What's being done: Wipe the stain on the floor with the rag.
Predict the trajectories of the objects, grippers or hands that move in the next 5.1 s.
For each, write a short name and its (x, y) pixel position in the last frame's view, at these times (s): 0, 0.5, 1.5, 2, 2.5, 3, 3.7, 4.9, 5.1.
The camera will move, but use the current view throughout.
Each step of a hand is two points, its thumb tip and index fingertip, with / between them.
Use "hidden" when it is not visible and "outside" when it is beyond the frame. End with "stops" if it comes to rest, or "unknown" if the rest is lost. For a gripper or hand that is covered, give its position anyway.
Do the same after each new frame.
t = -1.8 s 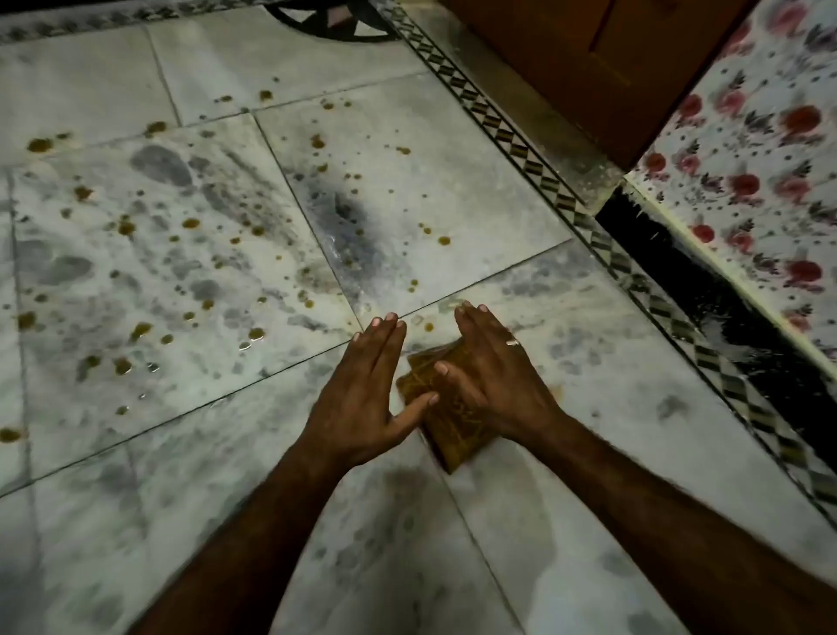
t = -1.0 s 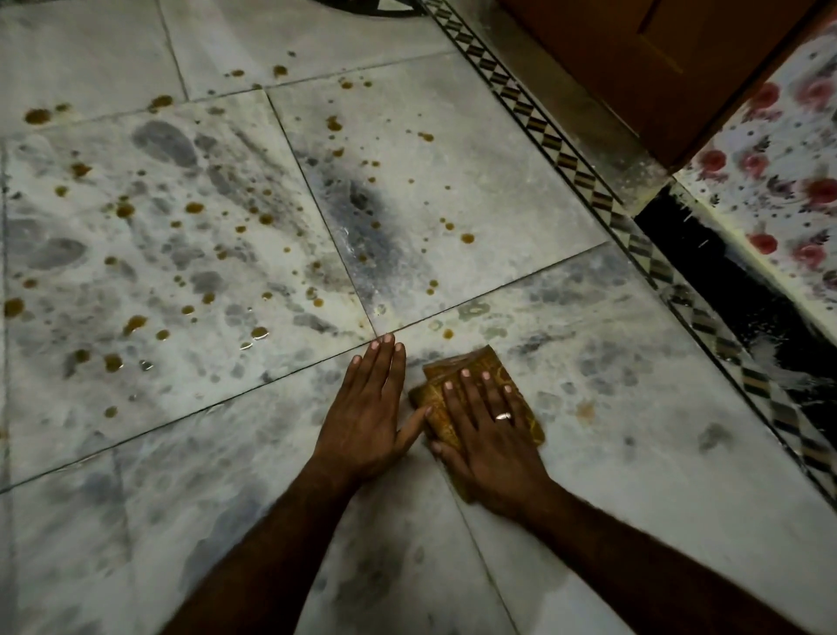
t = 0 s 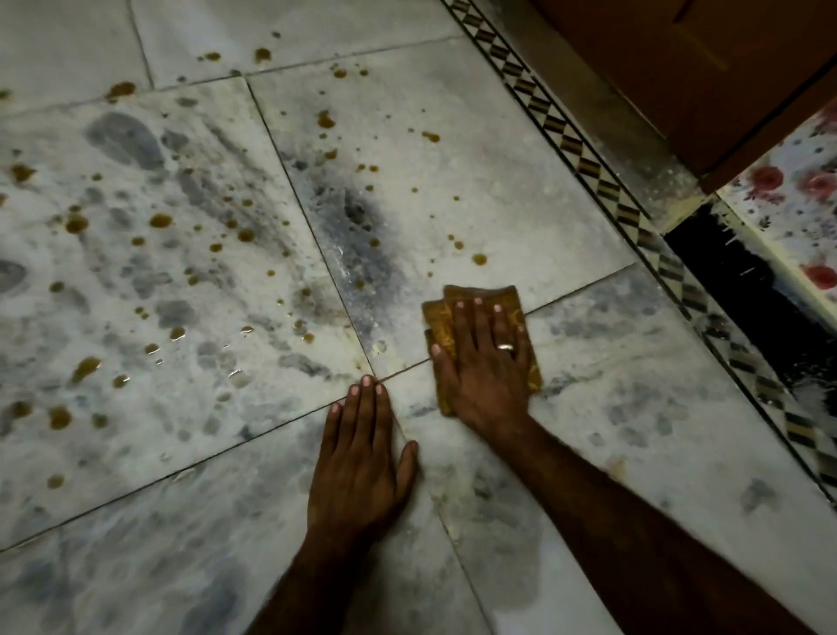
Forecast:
mustard-brown patterned rag: (480, 347) (516, 361) (415, 311) (439, 281) (421, 345) (300, 405) (273, 418) (30, 495) (17, 435)
left hand: (407, 442)/(375, 389) (390, 439)/(355, 388) (385, 441)/(352, 392) (385, 427)/(354, 383) (285, 435)/(254, 393) (217, 448)/(180, 408) (111, 515)/(62, 481) outside outside
right hand: (442, 346)/(467, 309) (487, 366)/(498, 323) (388, 326)/(389, 285) (409, 287)/(420, 250) (401, 348)/(409, 305) (292, 434)/(278, 383) (268, 443)/(255, 392) (43, 536)/(9, 492) outside

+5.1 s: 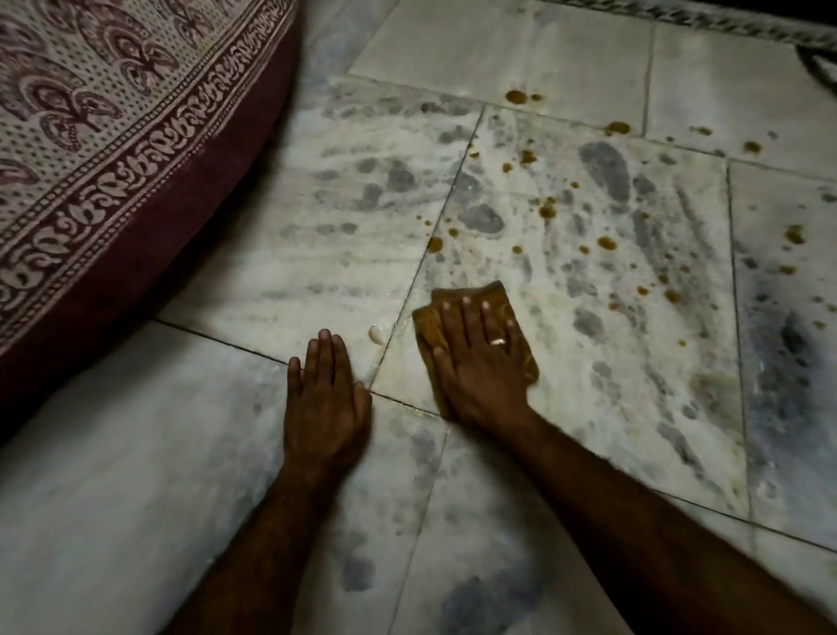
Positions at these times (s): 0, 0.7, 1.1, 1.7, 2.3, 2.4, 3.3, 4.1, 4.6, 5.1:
mustard-brown patterned rag: (475, 344) (452, 358) (408, 390) (449, 319) (457, 308) (462, 310) (473, 321) (495, 282) (494, 241) (501, 274)
left hand: (356, 387)/(331, 345) (294, 406)/(281, 354) (339, 383)/(330, 339) (389, 345)/(369, 312) (395, 345)/(371, 310) (394, 346)/(370, 313) (406, 345)/(381, 314) (417, 321)/(396, 286) (421, 319)/(397, 285) (411, 319)/(389, 285)
right hand: (442, 348)/(451, 306) (423, 377)/(418, 335) (379, 427)/(368, 382) (417, 348)/(415, 303) (475, 348)/(466, 307) (517, 360)/(494, 311) (442, 350)/(439, 307) (463, 290)/(473, 248) (465, 241)/(473, 205) (481, 287)/(471, 251)

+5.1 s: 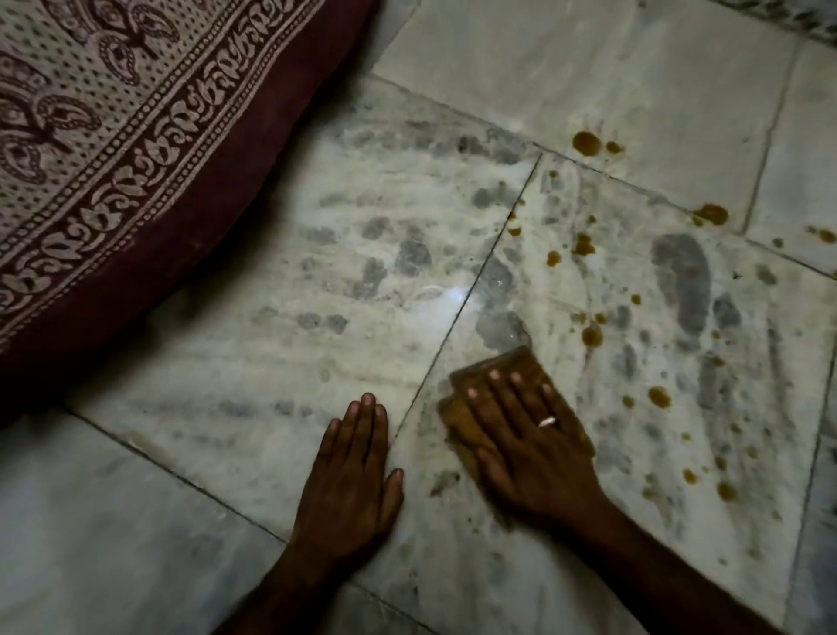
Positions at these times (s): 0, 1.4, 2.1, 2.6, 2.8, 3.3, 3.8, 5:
mustard-brown patterned rag: (515, 429) (633, 387) (706, 481) (672, 629) (785, 621) (705, 606) (778, 518) outside
left hand: (395, 466)/(376, 409) (500, 392)/(491, 342) (567, 468)/(550, 408) (572, 519)/(573, 456) (612, 548)/(604, 478) (626, 516)/(624, 456) (692, 453)/(686, 402) (739, 517)/(760, 464)
right hand: (487, 441)/(484, 386) (602, 372)/(632, 331) (673, 457)/(703, 416) (636, 623)/(653, 565) (750, 590)/(790, 553) (659, 595)/(683, 539) (746, 495)/(776, 460) outside

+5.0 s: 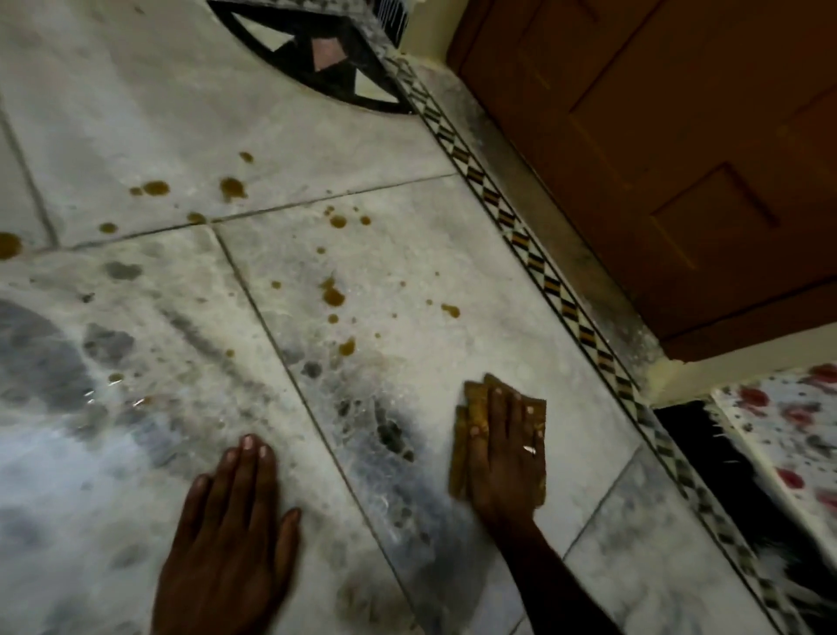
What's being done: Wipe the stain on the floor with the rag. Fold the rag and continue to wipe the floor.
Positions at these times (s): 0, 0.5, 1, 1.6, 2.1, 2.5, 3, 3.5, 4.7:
mustard-brown patterned rag: (498, 441) (445, 477) (415, 395) (358, 464) (368, 447) (378, 465) (366, 468) (343, 496) (415, 471)
left hand: (286, 509)/(256, 453) (303, 479)/(262, 436) (301, 479)/(263, 428) (282, 526)/(262, 477) (340, 540)/(312, 446) (348, 536)/(319, 470) (300, 506)/(330, 471) (309, 452)/(348, 439) (412, 553)/(367, 421)
right hand: (482, 426)/(499, 397) (423, 491)/(424, 442) (386, 395)/(399, 346) (368, 563)/(367, 480) (383, 501)/(374, 480) (405, 467)/(397, 471) (422, 413)/(386, 415) (349, 625)/(356, 459) (472, 428)/(423, 351)

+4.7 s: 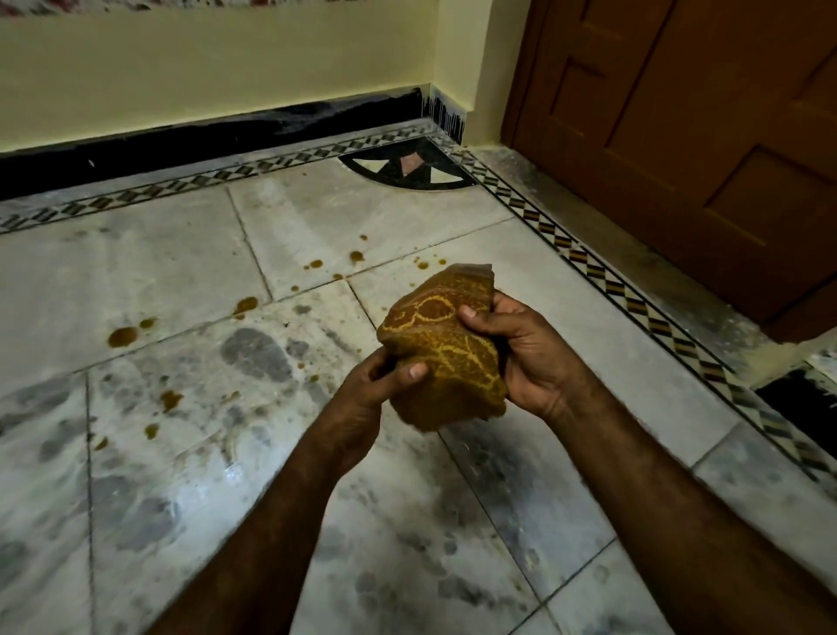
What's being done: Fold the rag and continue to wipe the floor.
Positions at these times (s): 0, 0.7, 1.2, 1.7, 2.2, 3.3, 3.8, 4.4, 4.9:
mustard-brown patterned rag: (442, 348) (433, 406) (459, 384) (490, 389) (491, 389) (536, 336) (483, 370) (473, 306) (482, 356)
left hand: (432, 365)/(422, 339) (423, 366)/(408, 342) (429, 389)/(425, 349) (458, 360)/(457, 348) (436, 390)/(413, 369) (442, 387)/(415, 355) (439, 388)/(415, 356) (440, 387)/(414, 354) (428, 387)/(406, 357)
right hand: (459, 311)/(443, 291) (460, 370)/(461, 308) (480, 384)/(477, 347) (510, 345)/(510, 343) (474, 389)/(483, 367) (520, 325)/(540, 309) (467, 375)/(467, 343) (453, 301)/(461, 280) (470, 357)/(467, 330)

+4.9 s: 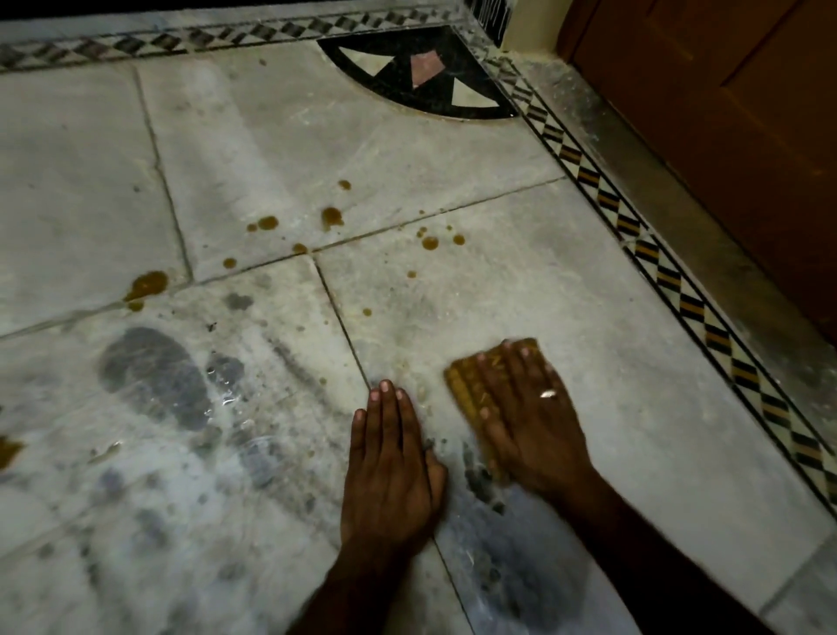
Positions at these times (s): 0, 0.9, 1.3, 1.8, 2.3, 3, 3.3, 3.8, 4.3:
mustard-brown patterned rag: (506, 406) (384, 383) (317, 495) (241, 423) (251, 444) (154, 451) (14, 607) outside outside
left hand: (423, 451)/(394, 397) (277, 491)/(240, 447) (208, 520)/(171, 471) (172, 536)/(146, 480) (94, 522)/(56, 471) outside outside outside outside
right hand: (488, 407)/(488, 360) (357, 383)/(363, 332) (294, 512)/(282, 448) (194, 445)/(197, 381) (219, 449)/(235, 383) (113, 462)/(147, 389) outside outside outside

